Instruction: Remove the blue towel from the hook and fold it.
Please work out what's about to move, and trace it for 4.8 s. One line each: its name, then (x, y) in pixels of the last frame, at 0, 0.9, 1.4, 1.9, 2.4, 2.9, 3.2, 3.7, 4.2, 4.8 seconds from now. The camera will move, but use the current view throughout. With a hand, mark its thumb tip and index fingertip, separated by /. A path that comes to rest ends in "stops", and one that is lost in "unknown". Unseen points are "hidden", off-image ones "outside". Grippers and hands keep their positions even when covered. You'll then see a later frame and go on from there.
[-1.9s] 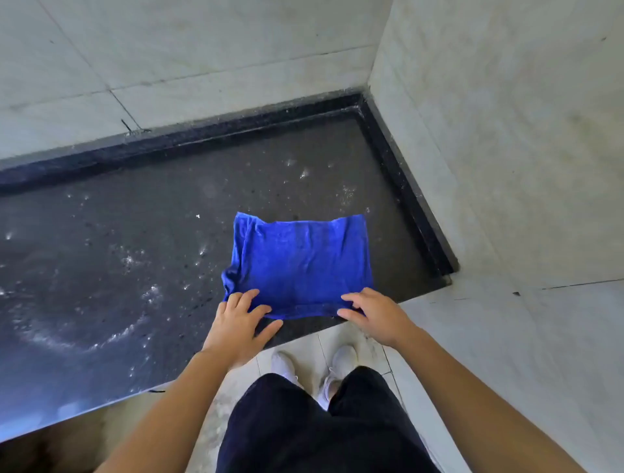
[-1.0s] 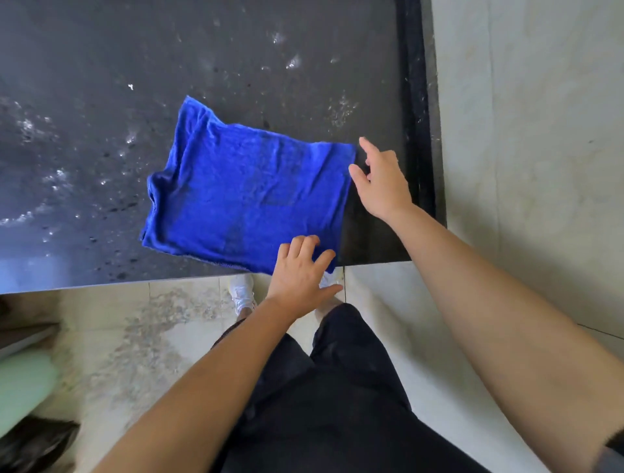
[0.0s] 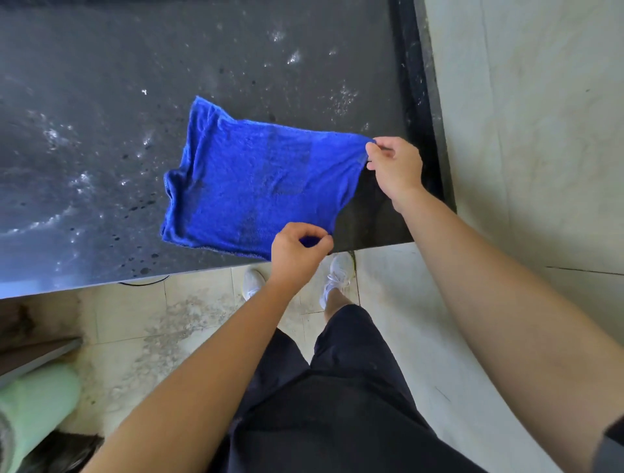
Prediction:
blue towel: (263, 187) (211, 181) (210, 178) (197, 184) (193, 210) (208, 178) (215, 177) (225, 213) (219, 211) (189, 211)
left hand: (327, 239)/(328, 240) (173, 221)/(173, 237) (161, 220)/(150, 230) (150, 222)/(143, 209) (155, 251)/(155, 249) (165, 175)/(150, 157) (174, 198)/(163, 192) (203, 233)/(189, 194) (199, 216)/(194, 181) (129, 230)/(141, 211)
right hand: (373, 144)/(373, 140) (259, 150)/(259, 143) (231, 245)/(239, 226) (251, 248)/(246, 240) (252, 257)/(242, 248) (263, 180)/(272, 169) (253, 199)/(264, 193) (263, 237)/(264, 225) (243, 222)/(245, 215) (210, 214)/(223, 203)

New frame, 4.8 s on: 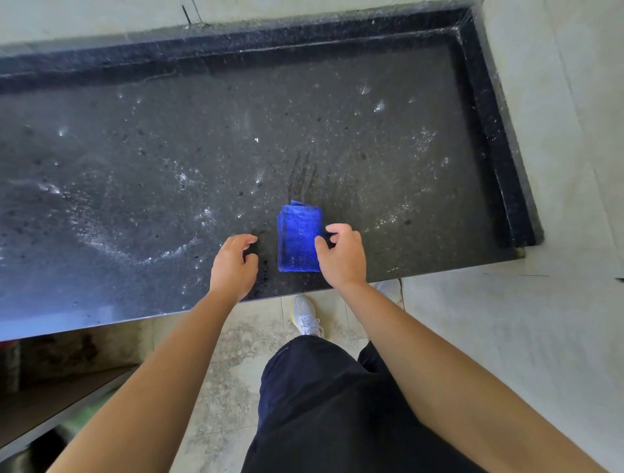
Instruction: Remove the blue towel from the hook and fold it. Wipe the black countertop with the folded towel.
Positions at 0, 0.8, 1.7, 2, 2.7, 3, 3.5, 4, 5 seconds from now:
blue towel: (299, 237) (463, 206) (418, 167) (448, 230) (439, 230) (409, 190) (449, 225) (452, 152) (440, 95)
left hand: (248, 254)/(254, 238) (364, 230)/(356, 204) (360, 219)/(346, 201) (360, 217)/(348, 199) (359, 218)/(348, 200) (358, 218)/(347, 200) (359, 218)/(348, 200) (360, 219)/(347, 200) (400, 166)/(371, 140)
right hand: (320, 238)/(327, 229) (463, 216)/(461, 208) (405, 179)/(421, 156) (440, 245)/(458, 221) (429, 246)/(450, 226) (398, 204)/(412, 177) (441, 243)/(459, 219) (440, 162)/(459, 142) (430, 103)/(448, 83)

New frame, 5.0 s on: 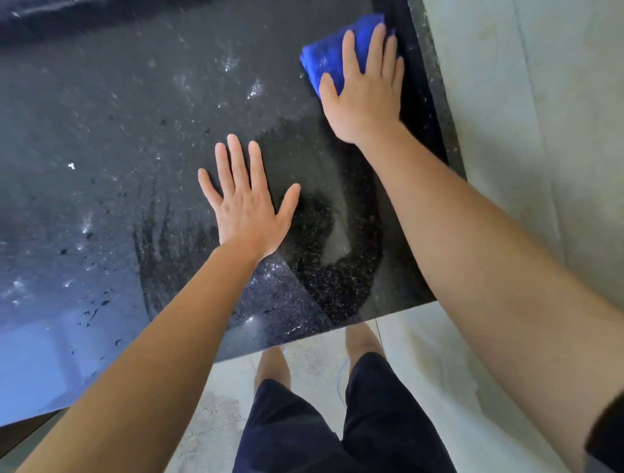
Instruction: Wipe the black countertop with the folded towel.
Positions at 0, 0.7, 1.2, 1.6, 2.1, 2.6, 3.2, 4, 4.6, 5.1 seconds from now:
blue towel: (346, 60) (304, 42) (335, 77) (236, 9) outside (333, 37) (202, 83) (117, 37) outside (293, 21)
left hand: (292, 184)/(249, 146) (258, 158)/(219, 124) (258, 161)/(217, 123) (258, 161)/(218, 124) (260, 162)/(220, 124) (258, 159)/(220, 122) (155, 165)/(110, 130) (157, 167)/(117, 138) stops
right hand: (331, 78)/(358, 39) (289, 60)/(312, 20) (321, 96)/(347, 55) (226, 28)/outside outside (320, 58)/(335, 14) (195, 114)/(198, 70) (104, 65)/(112, 17) outside (269, 36)/(312, 4)

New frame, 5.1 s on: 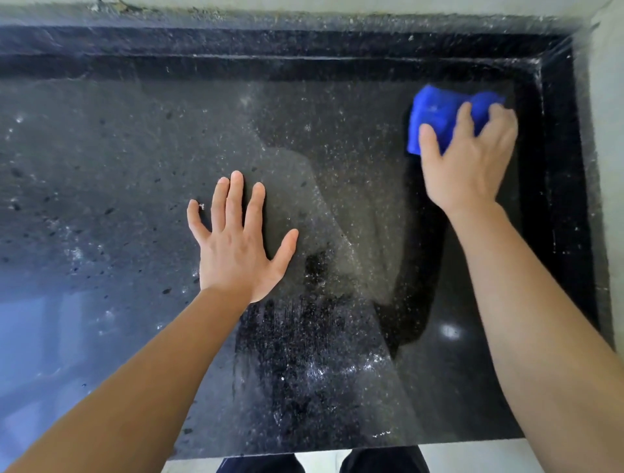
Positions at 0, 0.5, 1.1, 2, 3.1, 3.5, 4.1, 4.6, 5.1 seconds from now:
blue towel: (453, 121) (325, 174) (198, 95) (245, 168) (427, 242) (311, 306) (323, 266) (487, 394) (325, 342)
left hand: (288, 227)/(251, 187) (267, 220)/(253, 194) (212, 232)/(182, 184) (215, 233)/(185, 187) (235, 349)/(197, 315) (240, 348)/(197, 315) (248, 348)/(197, 314) (248, 355)/(197, 319) (248, 354)/(198, 317)
right hand: (429, 130)/(473, 109) (313, 197)/(332, 154) (179, 111)/(199, 68) (237, 190)/(241, 146) (406, 261)/(430, 224) (310, 336)/(311, 291) (307, 299)/(315, 251) (474, 426)/(488, 375) (324, 374)/(324, 329)

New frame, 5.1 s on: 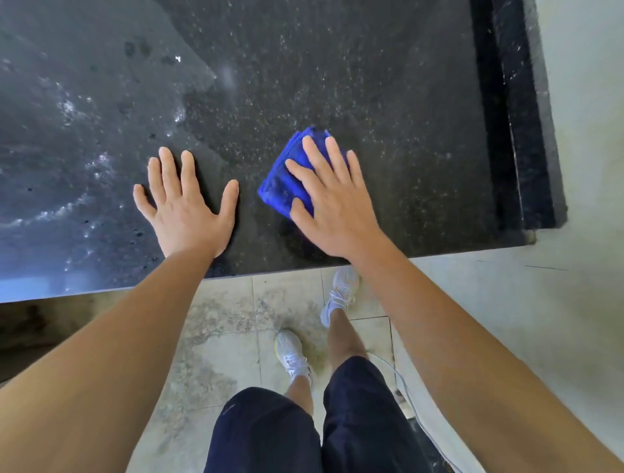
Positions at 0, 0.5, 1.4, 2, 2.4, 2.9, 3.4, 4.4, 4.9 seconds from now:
blue towel: (300, 174) (325, 189) (281, 217) (360, 145) (332, 141) (170, 232) (325, 148) (174, 99) (265, 2)
left hand: (230, 181)/(183, 155) (229, 181)/(182, 154) (222, 179)/(182, 154) (216, 181)/(183, 157) (220, 180)/(184, 156) (77, 188)/(81, 167) (79, 204)/(83, 178) (77, 119)/(90, 105) (61, 100)/(82, 99)
right hand: (302, 200)/(299, 166) (321, 222)/(316, 187) (265, 254)/(271, 220) (347, 172)/(350, 148) (298, 169)/(327, 119) (140, 272)/(145, 219) (284, 151)/(327, 128) (150, 137)/(156, 89) (237, 27)/outside

